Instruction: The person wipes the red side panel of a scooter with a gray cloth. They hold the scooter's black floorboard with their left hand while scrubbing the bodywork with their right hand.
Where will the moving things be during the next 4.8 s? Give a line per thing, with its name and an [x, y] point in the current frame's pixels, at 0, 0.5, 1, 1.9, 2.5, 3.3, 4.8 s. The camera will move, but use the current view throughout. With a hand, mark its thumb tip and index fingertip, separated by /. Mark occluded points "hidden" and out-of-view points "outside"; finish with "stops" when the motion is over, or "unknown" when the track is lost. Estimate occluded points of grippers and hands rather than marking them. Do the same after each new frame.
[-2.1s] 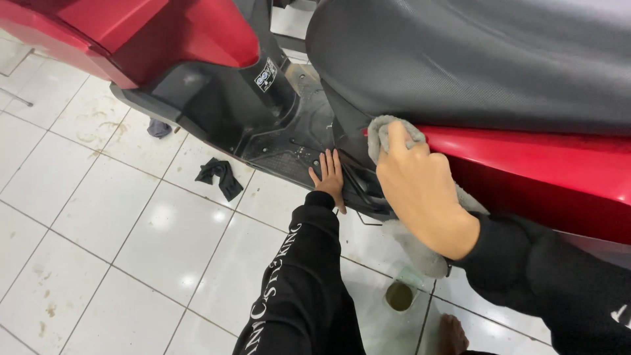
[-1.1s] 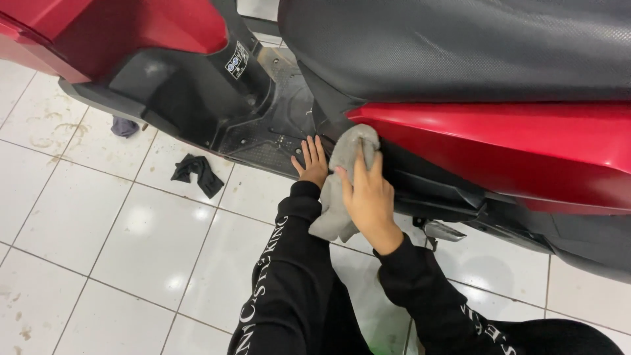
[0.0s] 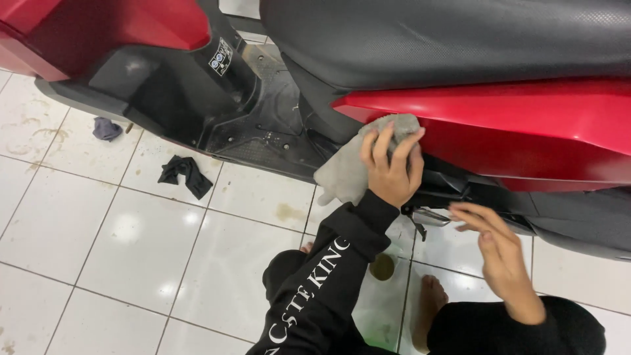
gray cleaning cloth: [363, 158] [380, 164] [406, 168] [432, 172] [468, 191] [514, 190] [550, 200]
left hand: [413, 141]/[419, 133] [443, 150]/[432, 131] [458, 153]/[466, 143] [470, 157]/[479, 136] [513, 180]/[514, 162] [312, 145]/[309, 130] [303, 149]/[295, 135]
right hand: [482, 231]/[452, 212] [527, 281]/[544, 286] [511, 275]/[526, 274] [511, 273]/[521, 271] [550, 254]/[549, 251] [519, 190]/[552, 171] [564, 198]/[588, 187]

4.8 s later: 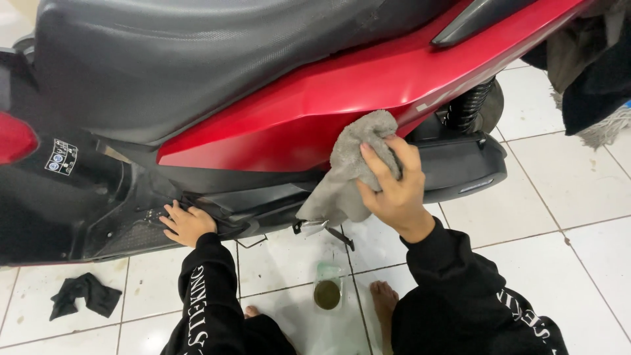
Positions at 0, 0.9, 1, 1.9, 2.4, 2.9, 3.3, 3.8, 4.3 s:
gray cleaning cloth: [351, 168] [405, 154] [384, 156] [399, 136] [387, 117] [383, 127] [355, 131] [335, 135] [322, 140]
right hand: [366, 162]/[362, 146] [420, 146]/[442, 114] [388, 166]/[399, 137] [392, 108]/[398, 57] [394, 78]/[399, 41] [386, 98]/[381, 74] [352, 107]/[357, 67] [340, 90]/[334, 73] [311, 108]/[304, 85]

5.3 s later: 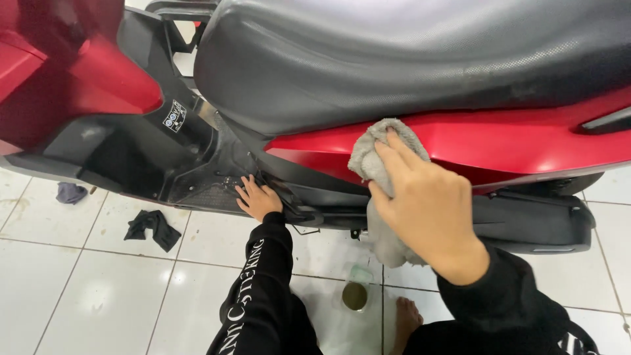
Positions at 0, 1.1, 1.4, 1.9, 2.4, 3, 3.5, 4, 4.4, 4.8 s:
gray cleaning cloth: [388, 187] [359, 201] [343, 194] [329, 197] [306, 193] [300, 196] [303, 198] [319, 200] [329, 213] [349, 211]
right hand: [377, 185]/[380, 146] [348, 187]/[345, 154] [336, 179]/[330, 150] [320, 183]/[313, 155] [301, 192]/[292, 158] [309, 192]/[289, 168] [316, 196]/[297, 172] [332, 195]/[318, 173] [345, 200]/[331, 180] [363, 203]/[351, 181]

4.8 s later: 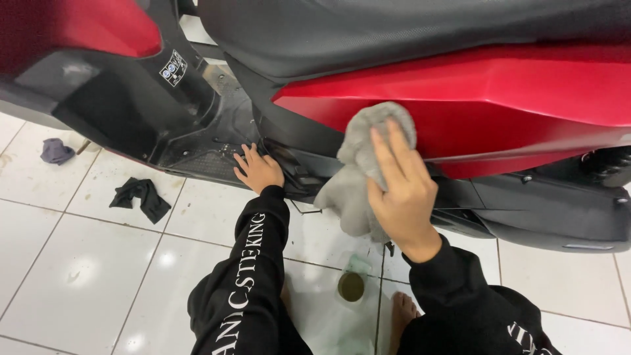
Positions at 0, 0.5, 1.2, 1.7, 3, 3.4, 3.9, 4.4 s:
gray cleaning cloth: [366, 170] [384, 174] [432, 168] [455, 178] [422, 195] [430, 196] [436, 203] [446, 199]
right hand: [382, 162]/[374, 131] [403, 170]/[393, 143] [445, 164]/[456, 135] [479, 171]/[493, 145] [442, 190]/[438, 173] [453, 190]/[453, 174] [459, 194]/[452, 177] [470, 195]/[470, 180]

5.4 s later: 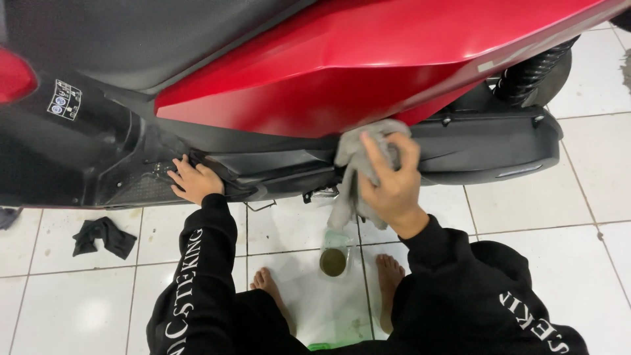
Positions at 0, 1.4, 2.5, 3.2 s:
gray cleaning cloth: [367, 168] [404, 144] [442, 132] [418, 145]
right hand: [370, 161]/[365, 137] [349, 157]/[397, 113] [421, 127]/[432, 99] [395, 134]/[423, 107]

